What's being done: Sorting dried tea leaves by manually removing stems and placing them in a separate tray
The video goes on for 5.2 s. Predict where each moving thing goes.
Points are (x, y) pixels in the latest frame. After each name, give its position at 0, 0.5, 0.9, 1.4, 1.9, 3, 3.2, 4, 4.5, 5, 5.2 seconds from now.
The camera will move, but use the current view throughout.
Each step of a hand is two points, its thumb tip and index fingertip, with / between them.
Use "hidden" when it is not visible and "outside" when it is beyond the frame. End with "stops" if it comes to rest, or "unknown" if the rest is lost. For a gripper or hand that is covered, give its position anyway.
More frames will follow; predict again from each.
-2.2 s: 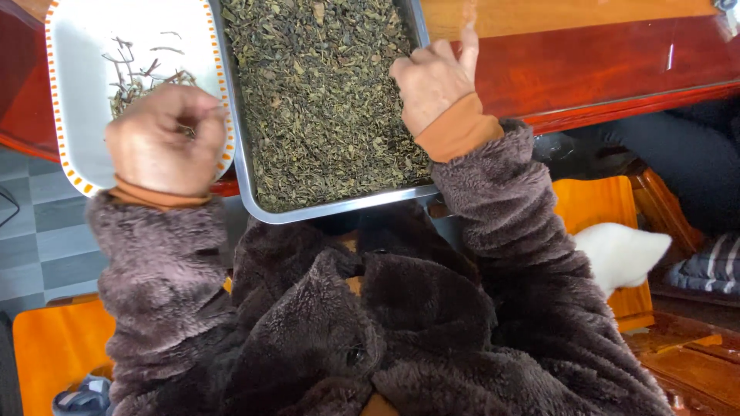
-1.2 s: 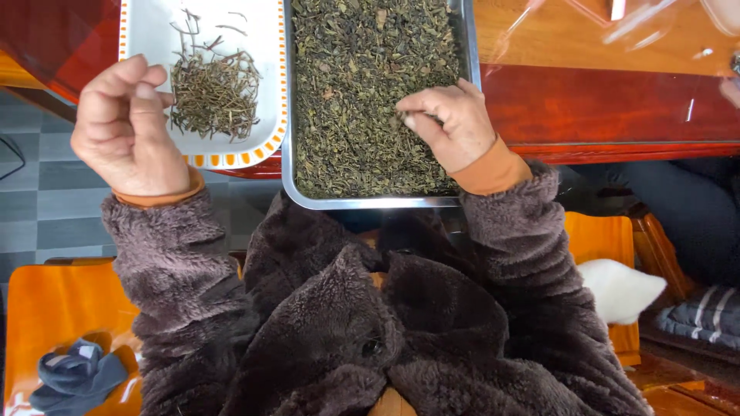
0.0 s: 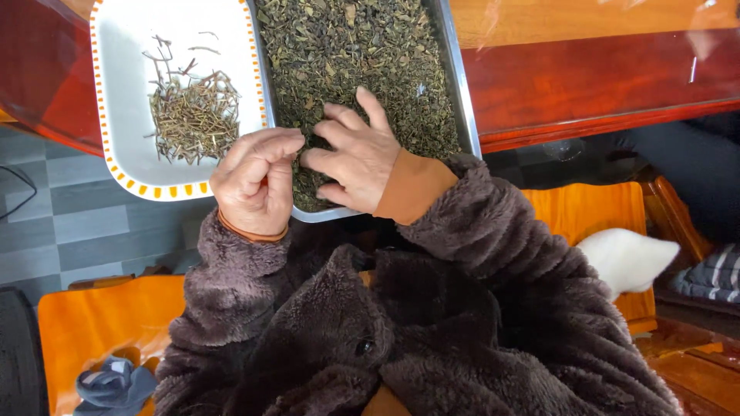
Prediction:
left hand: (283, 146)/(298, 143) (312, 152)/(329, 145) (388, 181)/(388, 160) (362, 172)/(362, 146) (353, 165)/(358, 149) (348, 149)/(348, 139) (349, 121)/(352, 135) (407, 135)/(402, 123) (426, 166)/(422, 161) (414, 155)/(411, 163) (412, 139)/(411, 151)
right hand: (323, 194)/(310, 163) (389, 110)/(388, 115) (418, 170)/(420, 123) (393, 161)/(394, 109) (391, 101)/(398, 85) (440, 113)/(435, 109) (439, 121)/(434, 114) (439, 125)/(431, 117) (447, 125)/(436, 116) (443, 128)/(435, 118) (448, 128)/(442, 118)

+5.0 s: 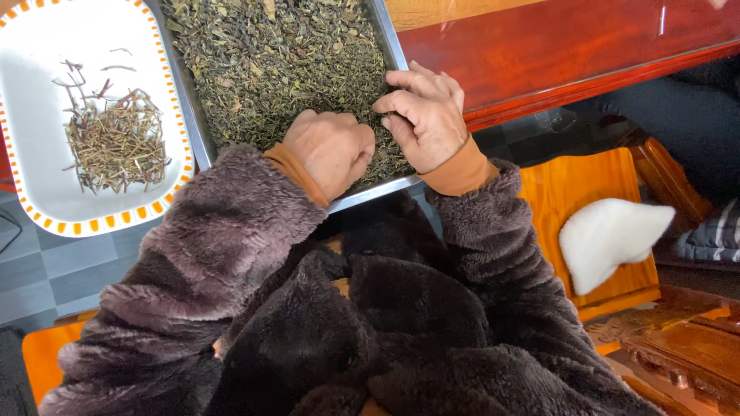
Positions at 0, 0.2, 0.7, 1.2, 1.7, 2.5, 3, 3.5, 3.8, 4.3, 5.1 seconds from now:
left hand: (362, 152)/(360, 161) (353, 136)/(354, 150) (329, 127)/(340, 120) (306, 117)/(326, 105) (301, 123)/(312, 110) (310, 131)/(316, 125) (210, 136)/(225, 130) (231, 154)/(253, 155) (236, 159)/(260, 149) (242, 156)/(257, 157) (237, 145)/(239, 150)
right hand: (390, 120)/(377, 111) (393, 119)/(383, 111) (387, 125)/(378, 117) (387, 136)/(390, 135) (345, 146)/(353, 145) (343, 121)/(335, 111) (295, 203)/(262, 153) (302, 130)/(303, 134) (311, 131)/(305, 137) (304, 136)/(305, 144) (293, 188)/(282, 150)

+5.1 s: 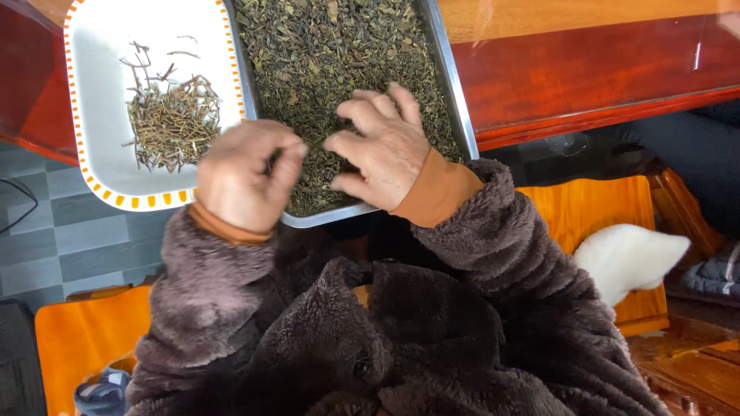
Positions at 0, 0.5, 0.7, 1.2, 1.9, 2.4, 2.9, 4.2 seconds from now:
thin dried tea stem: (313, 144) (215, 128) hidden hidden hidden hidden hidden hidden
left hand: (298, 142)/(298, 146) (207, 130)/(203, 127) (197, 134)/(198, 126) (283, 146)/(290, 158) (376, 168)/(365, 171) (330, 143)/(331, 147) (220, 118)/(224, 124) (329, 137)/(325, 147)
right hand: (336, 188)/(330, 150) (321, 170)/(315, 165) (338, 156)/(327, 151) (395, 109)/(391, 110) (400, 132)/(400, 134) (399, 133)/(388, 133) (374, 142)/(368, 144) (374, 125)/(371, 137)

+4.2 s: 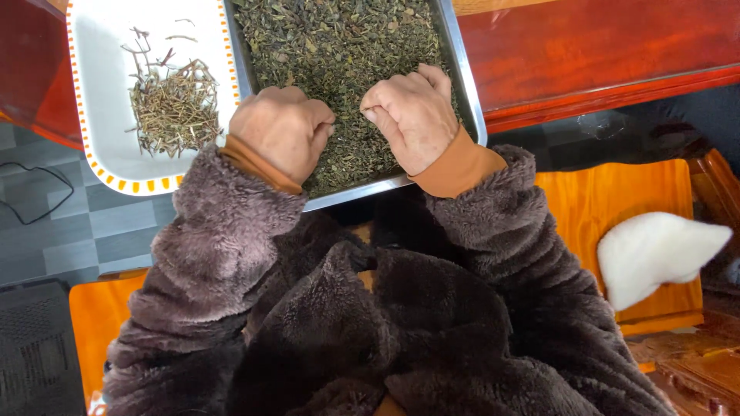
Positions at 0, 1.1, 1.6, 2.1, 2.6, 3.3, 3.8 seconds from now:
thin dried tea stem: hidden hidden hidden hidden hidden (361, 141) (331, 118)
left hand: (329, 119)/(324, 130) (364, 111)/(359, 115) (322, 109)/(325, 124) (353, 123)/(338, 135) (342, 134)/(340, 126) (362, 145)/(364, 137) (333, 117)/(337, 121)
right hand: (371, 105)/(370, 117) (373, 113)/(367, 122) (382, 124)/(387, 123) (381, 124)/(385, 126) (381, 124)/(386, 127) (386, 122)/(385, 126) (383, 115)/(384, 120)

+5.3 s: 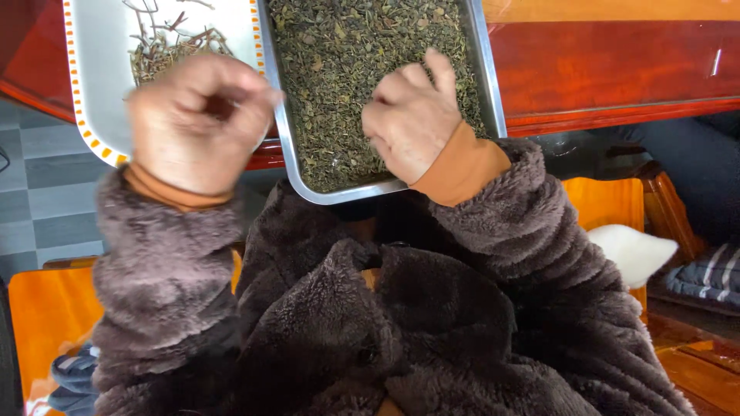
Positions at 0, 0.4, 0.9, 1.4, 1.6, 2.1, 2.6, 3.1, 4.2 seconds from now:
pale dried tea stem: hidden hidden hidden (353, 129) (327, 103) (138, 78) hidden hidden hidden
left hand: (280, 84)/(267, 91) (194, 67)/(172, 35) (326, 141)/(321, 137) (350, 125)/(343, 136) (326, 97)/(317, 111) (173, 68)/(163, 57) (359, 173)/(362, 166) (341, 178)/(343, 166) (336, 105)/(332, 102)
right hand: (374, 137)/(371, 138) (337, 151)/(337, 145) (358, 135)/(356, 142) (378, 121)/(382, 124) (397, 116)/(362, 104) (405, 89)/(382, 98) (402, 115)/(375, 124) (407, 101)/(384, 98) (456, 105)/(436, 106)

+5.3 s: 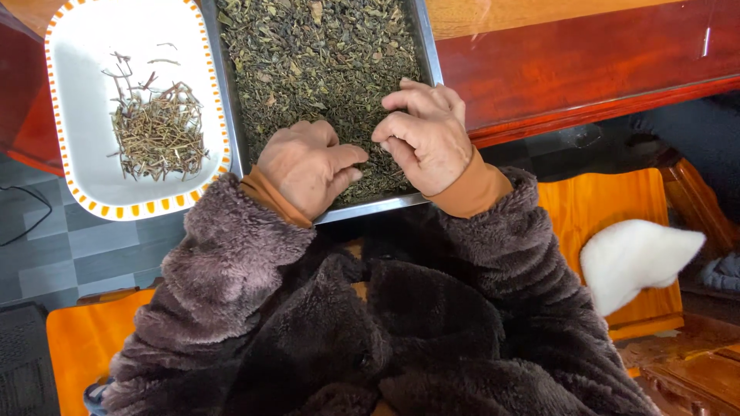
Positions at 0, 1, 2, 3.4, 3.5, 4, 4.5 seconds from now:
left hand: (357, 173)/(363, 157) (322, 181)/(324, 182) (192, 123)/(194, 139) (306, 109)/(304, 119) (315, 110)/(312, 116) (329, 148)/(326, 142) (296, 129)/(306, 113)
right hand: (391, 138)/(382, 144) (391, 145)/(385, 146) (369, 107)/(367, 103) (404, 113)/(401, 127) (407, 116)/(396, 126) (388, 130)/(374, 139) (392, 138)/(367, 147)

